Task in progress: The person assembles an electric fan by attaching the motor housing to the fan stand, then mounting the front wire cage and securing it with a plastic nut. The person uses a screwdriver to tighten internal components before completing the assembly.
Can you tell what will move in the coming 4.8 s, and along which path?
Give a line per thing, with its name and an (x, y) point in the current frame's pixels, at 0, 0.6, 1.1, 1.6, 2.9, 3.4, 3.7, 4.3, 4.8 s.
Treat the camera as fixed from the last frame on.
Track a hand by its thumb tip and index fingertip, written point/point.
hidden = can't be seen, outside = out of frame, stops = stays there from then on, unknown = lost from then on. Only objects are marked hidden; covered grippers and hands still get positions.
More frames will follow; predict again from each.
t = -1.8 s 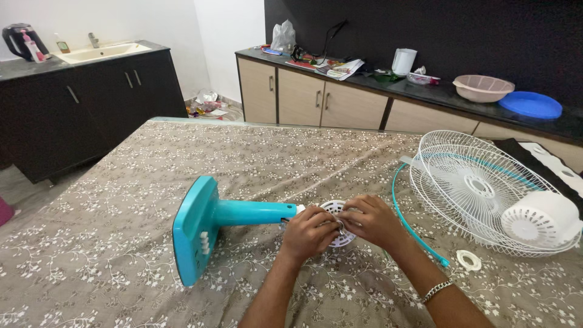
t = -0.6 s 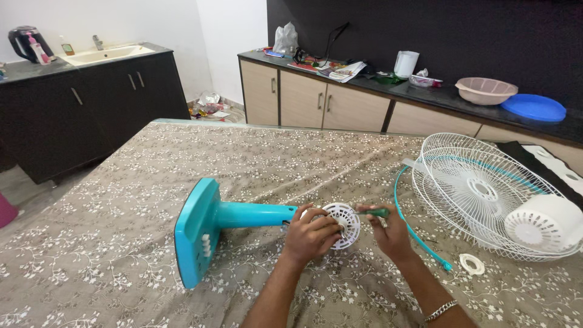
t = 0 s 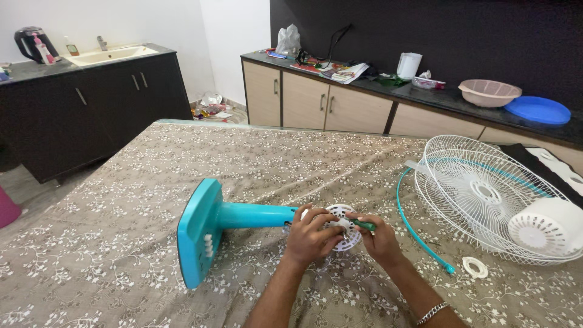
green-handled screwdriver: (359, 223) (357, 224) (350, 221) (346, 224) (341, 223) (345, 222) stops
right hand: (356, 227)/(362, 218) (352, 230)/(358, 219) (351, 229)/(350, 221) (353, 229)/(352, 224) (344, 233)/(339, 226) (347, 236)/(344, 225) (342, 235)/(340, 229) (343, 233)/(339, 227) (340, 235)/(341, 222)

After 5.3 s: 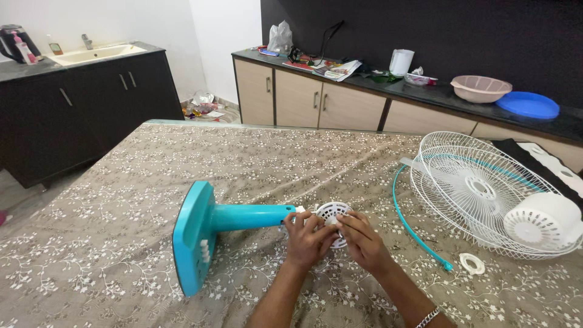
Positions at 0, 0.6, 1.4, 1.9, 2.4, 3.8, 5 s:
green-handled screwdriver: (339, 220) (342, 220) (339, 224) (388, 215) (361, 233) (399, 218) (392, 231)
right hand: (343, 234)/(339, 224) (348, 235)/(347, 225) (343, 232)/(341, 228) (379, 211)/(377, 210) (333, 249)/(355, 219) (397, 220)/(398, 207) (390, 249)/(395, 247)

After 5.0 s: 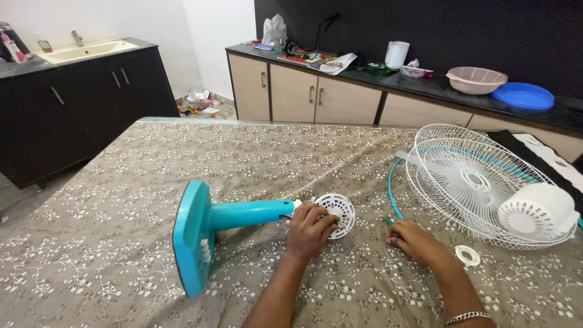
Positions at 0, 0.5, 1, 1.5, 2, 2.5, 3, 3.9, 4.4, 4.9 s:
small metal screw: hidden hidden hidden hidden hidden hidden (357, 203) (348, 217) (349, 216) (353, 214)
left hand: (339, 226)/(334, 219) (338, 225)/(335, 217) (338, 216)/(333, 209) (334, 211)/(329, 204) (336, 220)/(334, 213) (338, 219)/(335, 214) (340, 216)/(337, 209) (335, 216)/(331, 209) stops
right hand: (388, 242)/(393, 240) (389, 239)/(392, 235) (387, 234)/(383, 232) (381, 234)/(383, 232) (378, 237)/(376, 235) (368, 237)/(364, 228) (361, 204)/(355, 203) (349, 219)/(350, 213) (351, 217)/(351, 211) (355, 216)/(351, 212)

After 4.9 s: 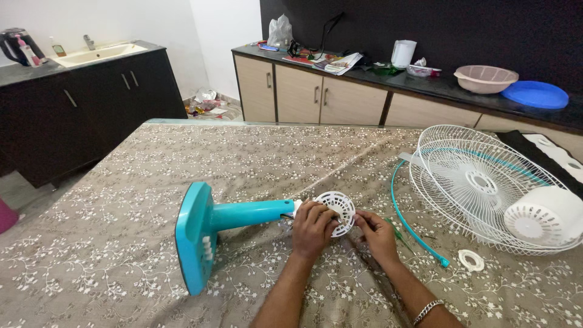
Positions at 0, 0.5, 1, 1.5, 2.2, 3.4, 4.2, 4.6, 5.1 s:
green-handled screwdriver: (397, 233) (397, 233) (397, 233) (397, 233) (397, 233) (397, 233) (397, 233) (392, 228) (368, 220)
small metal screw: (356, 215) (375, 214) (347, 218) (349, 216) (341, 218) (342, 219) hidden hidden hidden
right hand: (358, 218)/(354, 213) (368, 211)/(365, 205) (349, 223)/(349, 214) (348, 221)/(352, 214) (341, 227)/(346, 215) (343, 223)/(347, 215) (384, 214)/(390, 209) (389, 233)/(393, 225) (370, 222)/(376, 213)

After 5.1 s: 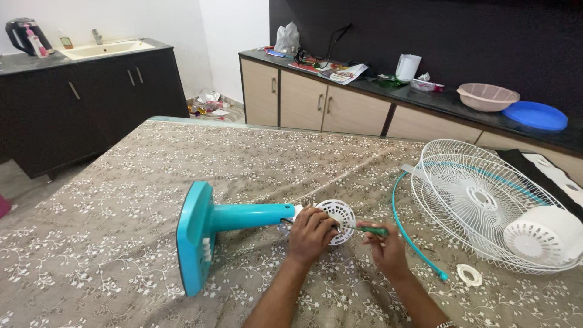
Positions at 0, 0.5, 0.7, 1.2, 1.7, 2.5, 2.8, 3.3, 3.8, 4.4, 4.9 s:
green-handled screwdriver: (368, 230) (365, 228) (362, 230) (351, 226) stops
right hand: (369, 232)/(376, 223) (365, 233)/(374, 224) (359, 235)/(370, 226) (354, 237)/(353, 225) (351, 238)/(353, 231) (356, 238)/(356, 231) (354, 237)/(356, 230) (358, 236)/(359, 225) (357, 239)/(358, 232) (352, 242)/(351, 230) (355, 237)/(356, 227)

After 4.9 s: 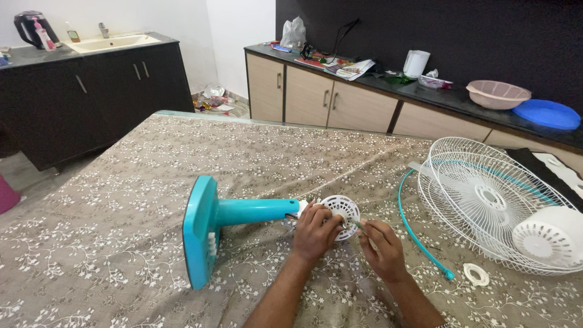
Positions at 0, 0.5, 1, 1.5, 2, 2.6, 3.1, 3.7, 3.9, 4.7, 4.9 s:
green-handled screwdriver: (358, 224) (361, 223) (356, 222) (351, 221) (363, 225) (395, 230) (393, 236) stops
right hand: (360, 234)/(361, 224) (365, 230)/(366, 217) (361, 233)/(361, 223) (358, 234)/(355, 225) (357, 226)/(363, 217) (390, 232)/(391, 225) (389, 255)/(395, 252) (396, 251)/(397, 244) (394, 254)/(397, 251) (391, 248)/(393, 245) (371, 239)/(372, 242)

